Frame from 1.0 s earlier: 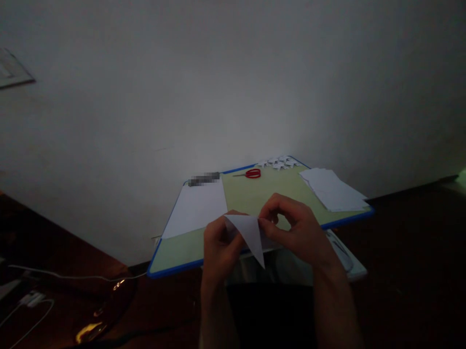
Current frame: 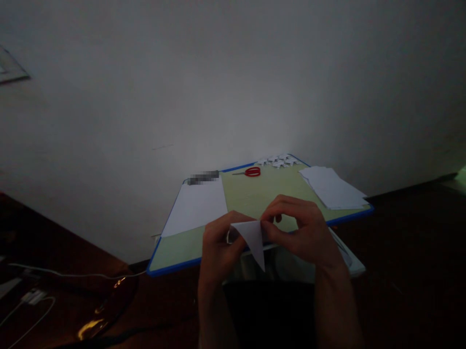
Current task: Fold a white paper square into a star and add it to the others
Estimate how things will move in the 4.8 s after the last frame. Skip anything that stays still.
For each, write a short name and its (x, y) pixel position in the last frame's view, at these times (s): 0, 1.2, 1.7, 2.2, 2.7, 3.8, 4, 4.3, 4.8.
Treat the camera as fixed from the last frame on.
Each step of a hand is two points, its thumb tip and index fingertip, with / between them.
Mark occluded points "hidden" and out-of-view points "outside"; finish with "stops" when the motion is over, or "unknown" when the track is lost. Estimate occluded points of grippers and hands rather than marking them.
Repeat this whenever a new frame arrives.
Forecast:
white folded paper square: (252, 238) (242, 225) (247, 228) (246, 227) (245, 225) (253, 226) stops
left hand: (257, 230)/(258, 233) (237, 209)/(235, 211) (252, 217)/(246, 207) (245, 218)/(242, 208) (241, 216)/(239, 211) (240, 211)/(242, 211) (242, 213)/(243, 211) (244, 210)/(243, 213) (245, 209)/(244, 213)
right hand: (264, 222)/(263, 230) (255, 230)/(247, 207) (256, 215)/(247, 209) (257, 217)/(243, 208) (256, 217)/(244, 207) (263, 211)/(248, 206) (264, 211)/(249, 206) (256, 213)/(248, 211) (255, 215)/(250, 211)

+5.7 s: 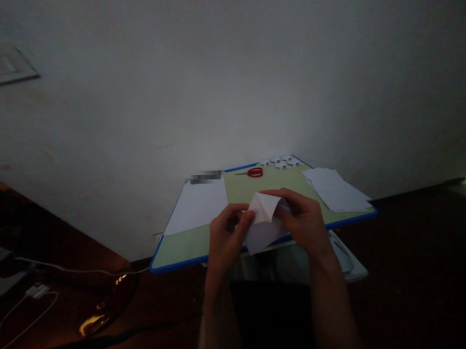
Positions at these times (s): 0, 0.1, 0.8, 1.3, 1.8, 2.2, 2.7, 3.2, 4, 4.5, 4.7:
white folded paper square: (264, 219) (264, 219) (260, 224) (260, 226) (255, 233) (255, 227) (260, 220) (257, 208) (254, 198) (256, 204) (256, 206)
left hand: (254, 211)/(252, 212) (255, 213)/(252, 214) (254, 210)/(251, 217) (252, 211)/(252, 217) (247, 216)/(247, 222) (248, 208)/(244, 201) (256, 214)/(249, 202) (256, 217)/(259, 207) (260, 219)/(265, 217) (262, 219)/(264, 223) (260, 220)/(262, 221)
right hand: (265, 204)/(260, 197) (266, 203)/(261, 196) (264, 210)/(252, 201) (263, 211)/(250, 207) (261, 215)/(244, 211) (261, 212)/(247, 202) (266, 222)/(254, 206) (262, 212)/(259, 209) (265, 218)/(262, 215) (266, 216)/(265, 220) (265, 214)/(264, 219)

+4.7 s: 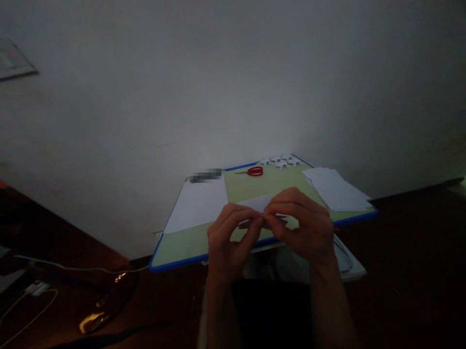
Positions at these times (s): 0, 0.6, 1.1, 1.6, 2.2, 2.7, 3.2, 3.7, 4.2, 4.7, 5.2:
white folded paper square: (257, 206) (264, 214) (264, 216) (266, 213) (258, 211) (263, 215) (259, 216) (250, 232) (252, 218) (256, 234) (267, 234)
left hand: (261, 220)/(263, 221) (256, 217)/(256, 205) (252, 213)/(256, 206) (256, 214)/(255, 214) (254, 217)/(252, 221) (261, 221)/(262, 218) (257, 220)/(259, 221) (230, 217)/(229, 221) (244, 219)/(241, 219) (249, 217)/(247, 218) (254, 220)/(257, 211)
right hand: (266, 214)/(266, 219) (267, 212)/(266, 193) (264, 218)/(266, 185) (259, 219)/(256, 206) (263, 219)/(256, 212) (263, 224)/(256, 221) (264, 225)/(255, 221) (290, 218)/(282, 215) (264, 223)/(255, 216) (263, 227)/(257, 212) (270, 214)/(263, 198)

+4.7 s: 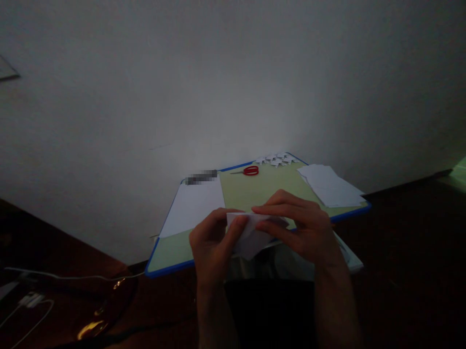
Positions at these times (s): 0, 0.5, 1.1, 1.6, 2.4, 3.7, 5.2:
white folded paper square: (251, 234) (262, 233) (263, 234) (262, 234) (262, 235) (259, 235) (256, 226)
left hand: (244, 217)/(242, 218) (249, 219)/(251, 211) (251, 221)/(256, 210) (251, 222)/(256, 210) (253, 223)/(248, 205) (251, 218)/(252, 219) (240, 218)/(242, 221)
right hand: (258, 226)/(251, 212) (265, 213)/(256, 198) (266, 208)/(251, 194) (258, 214)/(250, 198) (257, 216)/(248, 197) (257, 216)/(251, 206) (263, 212)/(267, 217)

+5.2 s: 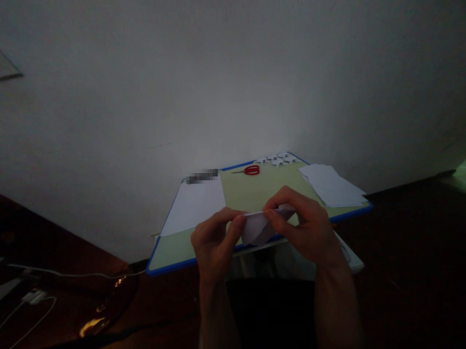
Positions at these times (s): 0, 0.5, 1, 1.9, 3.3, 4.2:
white folded paper square: (258, 226) (261, 231) (258, 234) (260, 215) stops
left hand: (242, 218)/(243, 220) (249, 225)/(253, 230) (243, 227)/(249, 232) (254, 225)/(252, 212) (260, 225)/(258, 221) (259, 223)/(262, 223)
right hand: (265, 212)/(269, 217) (255, 223)/(261, 229) (274, 220)/(275, 227) (271, 214)/(272, 210) (260, 225)/(264, 220) (263, 222)/(263, 222)

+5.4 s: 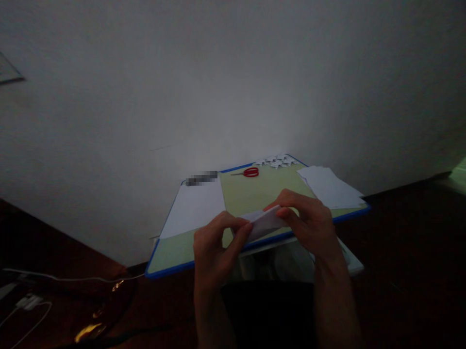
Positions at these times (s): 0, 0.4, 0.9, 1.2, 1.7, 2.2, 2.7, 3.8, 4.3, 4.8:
white folded paper square: (264, 223) (264, 224) (259, 224) (260, 225) (248, 216) (259, 215) (259, 209) (267, 208) (266, 210) (266, 213)
left hand: (249, 225)/(249, 231) (253, 225)/(250, 226) (254, 225)/(252, 222) (256, 223)/(255, 225) (235, 213)/(225, 212) (245, 217)/(234, 213) (247, 215)/(235, 209) (252, 219)/(247, 213) (254, 220)/(245, 204) (258, 221)/(248, 204)
right hand: (272, 211)/(268, 217) (262, 217)/(267, 216) (259, 219)/(256, 197) (266, 211)/(267, 214) (264, 221)/(268, 209) (273, 207)/(280, 172) (272, 209)/(277, 165) (273, 202)/(287, 188) (271, 208)/(282, 171) (270, 208)/(285, 168)

